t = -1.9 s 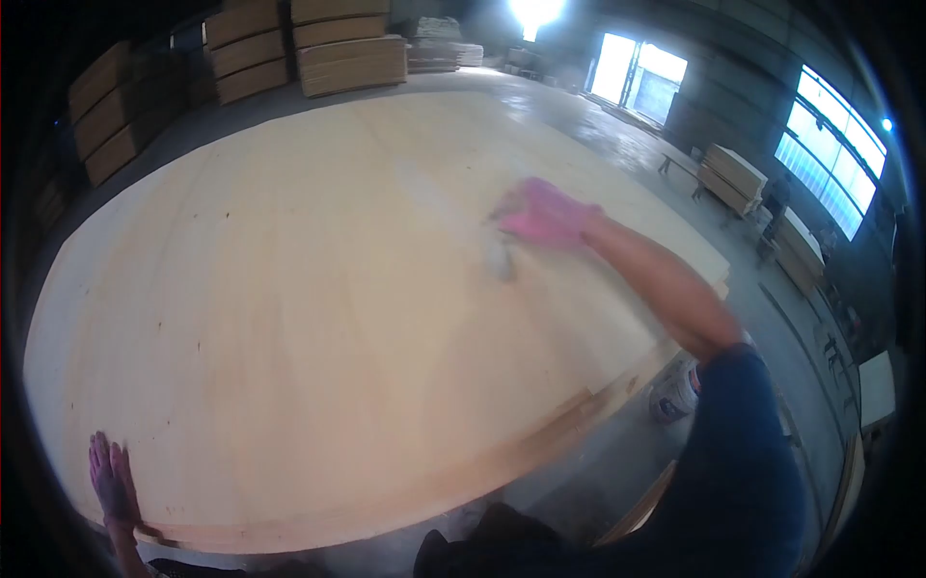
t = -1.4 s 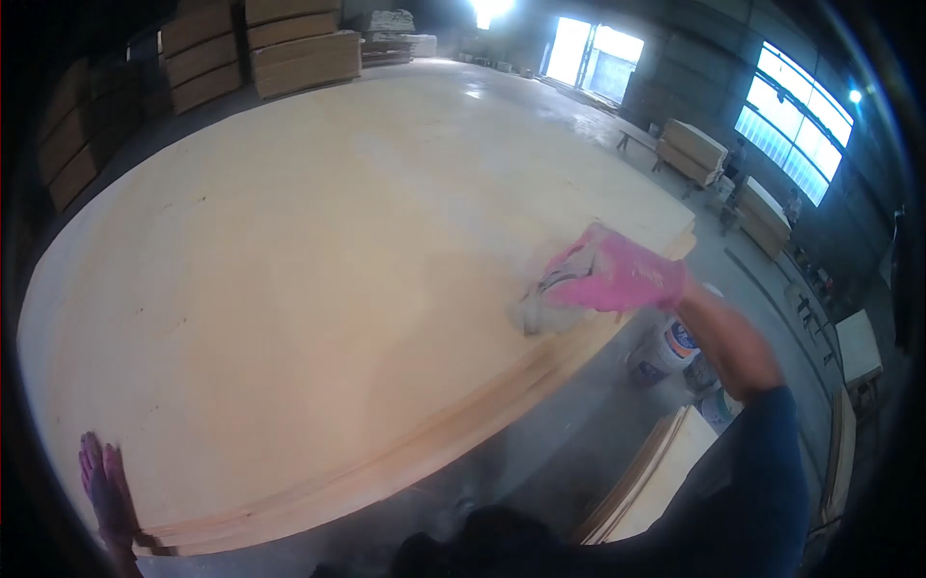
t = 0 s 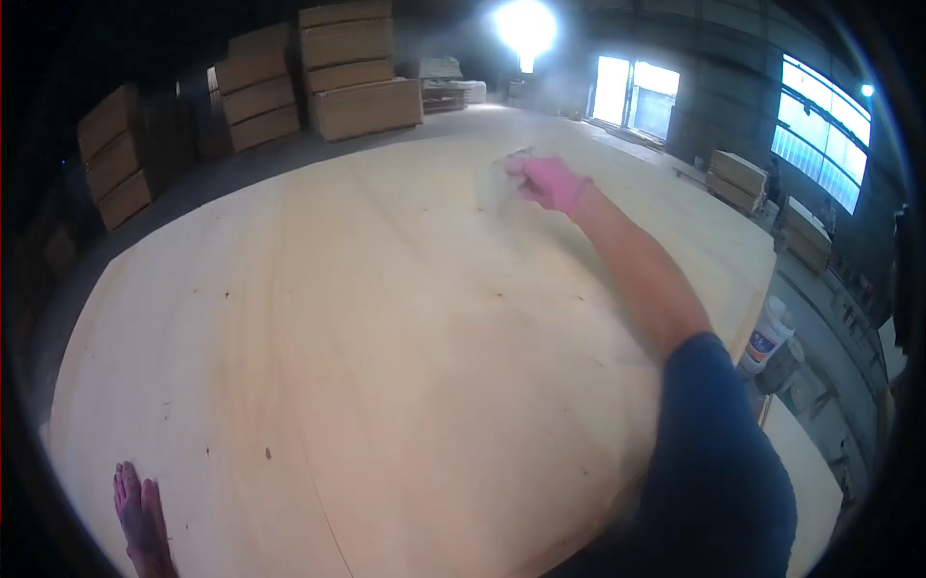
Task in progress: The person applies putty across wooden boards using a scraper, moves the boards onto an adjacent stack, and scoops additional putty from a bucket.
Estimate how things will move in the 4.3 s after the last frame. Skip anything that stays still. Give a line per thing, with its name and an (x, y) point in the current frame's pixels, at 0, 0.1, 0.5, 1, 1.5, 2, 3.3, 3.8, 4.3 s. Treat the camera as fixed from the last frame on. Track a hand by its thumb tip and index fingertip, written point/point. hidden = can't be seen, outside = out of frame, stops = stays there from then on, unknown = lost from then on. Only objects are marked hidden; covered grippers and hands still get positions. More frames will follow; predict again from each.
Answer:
putty scraper: (502, 176) (491, 172) (475, 193) (416, 198) (289, 260) (270, 324) (121, 393) (235, 284) (216, 286)
left hand: (146, 491)/(126, 469) (145, 491)/(124, 465) (149, 482)/(129, 461) (153, 494)/(129, 469) (122, 514)/(100, 496) (121, 515)/(101, 497) unknown
right hand: (505, 168)/(505, 167) (493, 162)/(491, 162) (476, 205)/(480, 199) (419, 198)/(425, 189) (283, 245)/(285, 249) (272, 334)/(275, 320) (107, 384)/(118, 372) (244, 294)/(241, 289) (209, 278)/(214, 270)

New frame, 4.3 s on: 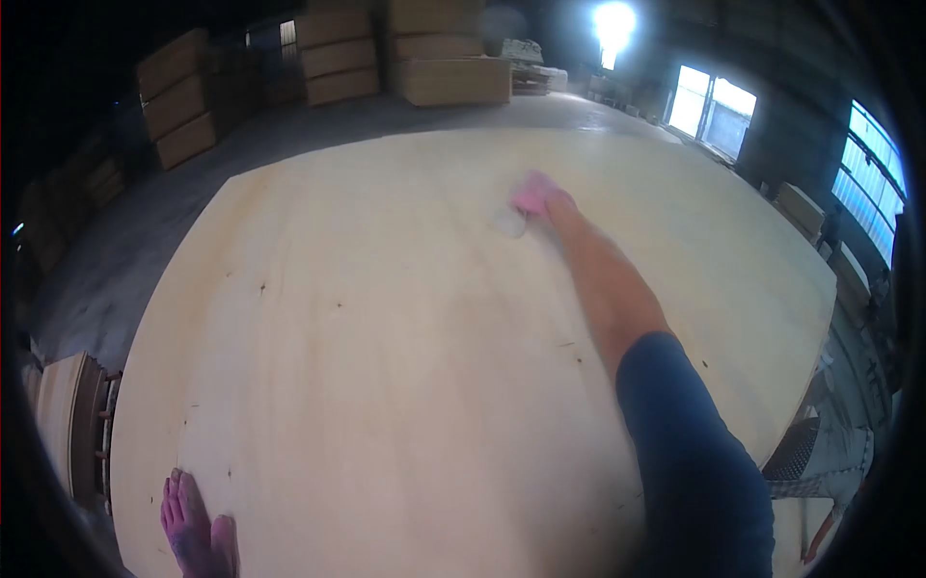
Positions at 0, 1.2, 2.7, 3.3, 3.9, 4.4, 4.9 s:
putty scraper: (515, 211) (735, 372) (184, 289) (209, 297) (200, 303) (136, 481) (135, 535)
left hand: (220, 516)/(186, 477) (112, 498)/(97, 478) (120, 514)/(100, 477) (126, 519)/(102, 477) (118, 515)/(98, 477) (123, 536)/(103, 499) (118, 535)/(109, 513)
right hand: (512, 202)/(513, 196) (737, 361)/(733, 358) (181, 299)/(195, 281) (207, 309)/(221, 295) (191, 297)/(201, 286) (139, 498)/(147, 485) (133, 543)/(138, 528)

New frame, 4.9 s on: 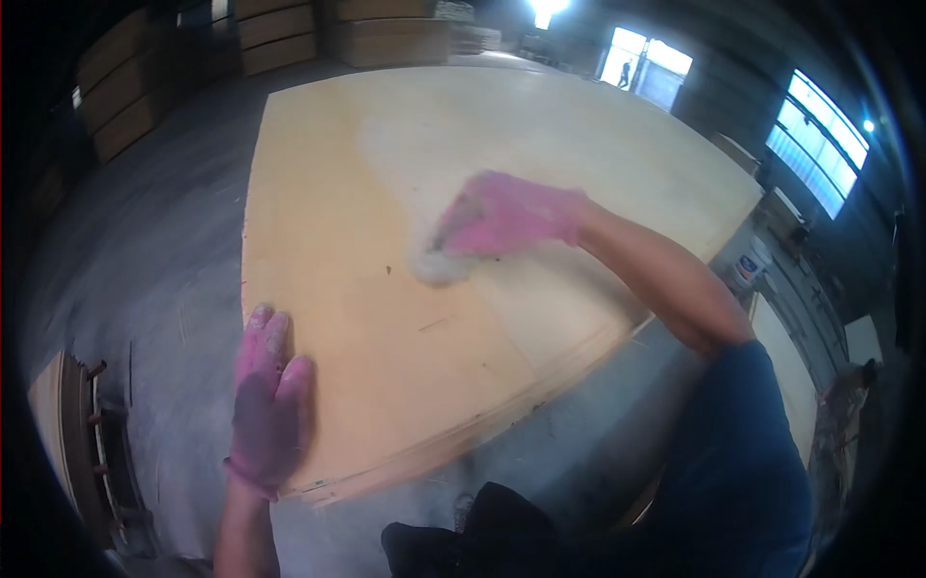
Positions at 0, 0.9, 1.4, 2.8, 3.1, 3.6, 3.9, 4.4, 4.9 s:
putty scraper: (447, 243) (639, 241) (511, 342) hidden (281, 79) (296, 59) (320, 44) (364, 84) (372, 77)
left hand: (298, 371)/(281, 327) (274, 425)/(285, 374) (271, 456)/(263, 381) unknown
right hand: (451, 252)/(439, 241) (636, 225)/(638, 220) (488, 348)/(504, 336) unknown

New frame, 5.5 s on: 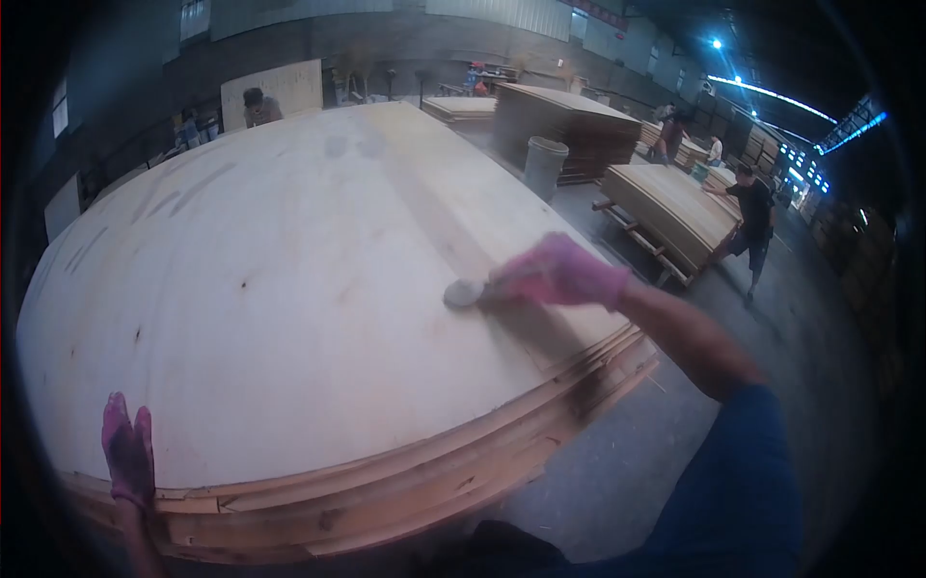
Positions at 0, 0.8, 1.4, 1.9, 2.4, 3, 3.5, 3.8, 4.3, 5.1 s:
putty scraper: (489, 288) (458, 411) (124, 312) (75, 391) (86, 225) (79, 293) (76, 352) hidden hidden hidden
left hand: (141, 413)/(122, 393) (158, 435)/(136, 396) unknown
right hand: (504, 281)/(492, 274) (454, 419)/(438, 400) (113, 303)/(127, 297) (70, 390)/(78, 387) (81, 225)/(89, 221) (77, 294)/(81, 287) (73, 350)/(77, 344) unknown

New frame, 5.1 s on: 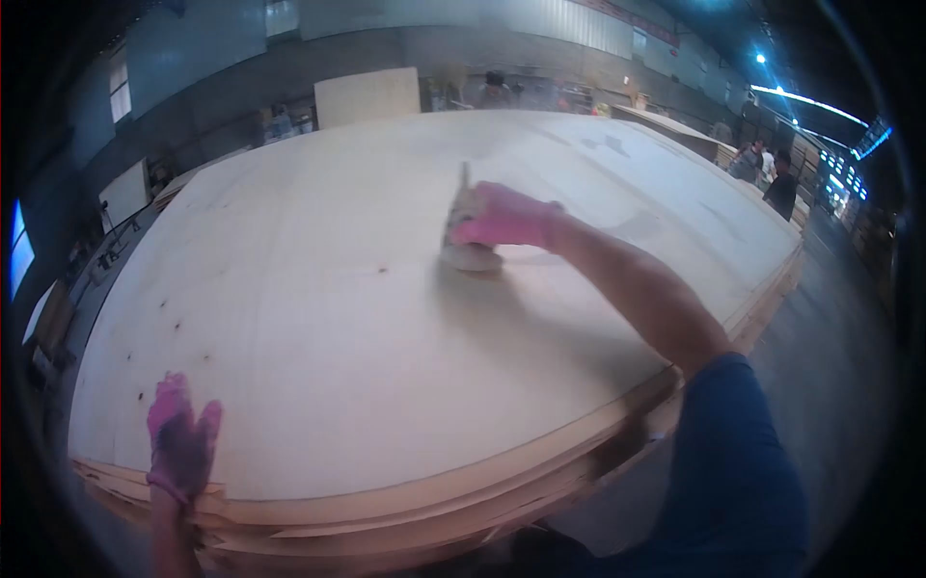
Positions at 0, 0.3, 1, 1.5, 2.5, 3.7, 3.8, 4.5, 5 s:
putty scraper: (463, 236) (347, 299) (284, 201) (225, 280) (115, 463) (74, 373) (62, 364) hidden hidden
left hand: (207, 414)/(178, 381) (113, 428)/(98, 399) (78, 406)/(74, 399) (78, 407)/(70, 397) (66, 433)/(68, 420) (85, 421)/(90, 409) (89, 396)/(96, 389) unknown
right hand: (471, 240)/(476, 229) (329, 297)/(348, 294) (282, 192)/(287, 188) (223, 284)/(227, 274) (111, 463)/(117, 454) (71, 373)/(79, 373) (62, 366)/(67, 367) unknown

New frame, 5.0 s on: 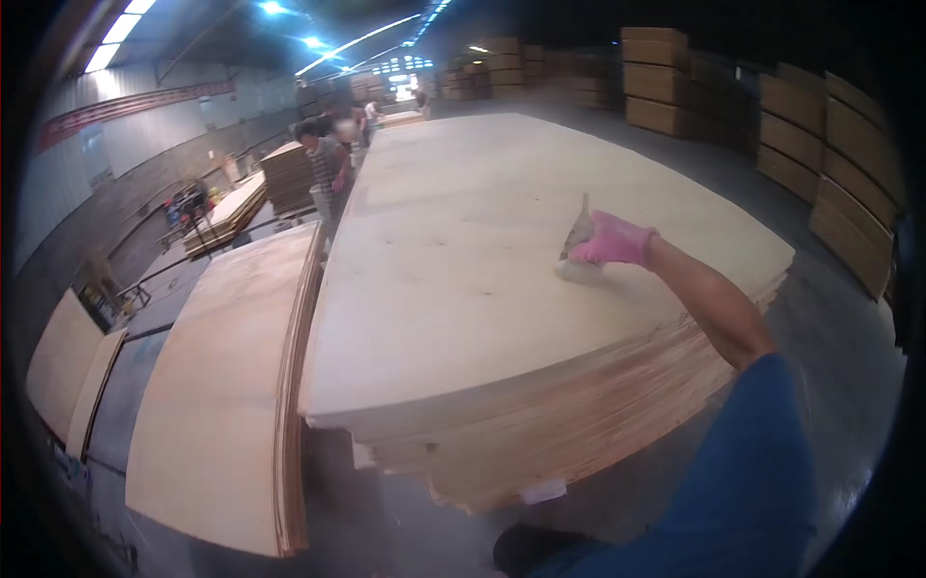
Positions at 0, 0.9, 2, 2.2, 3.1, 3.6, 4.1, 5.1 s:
putty scraper: hidden (405, 222) (394, 117) (422, 109) (436, 131) (339, 161) (257, 310) outside

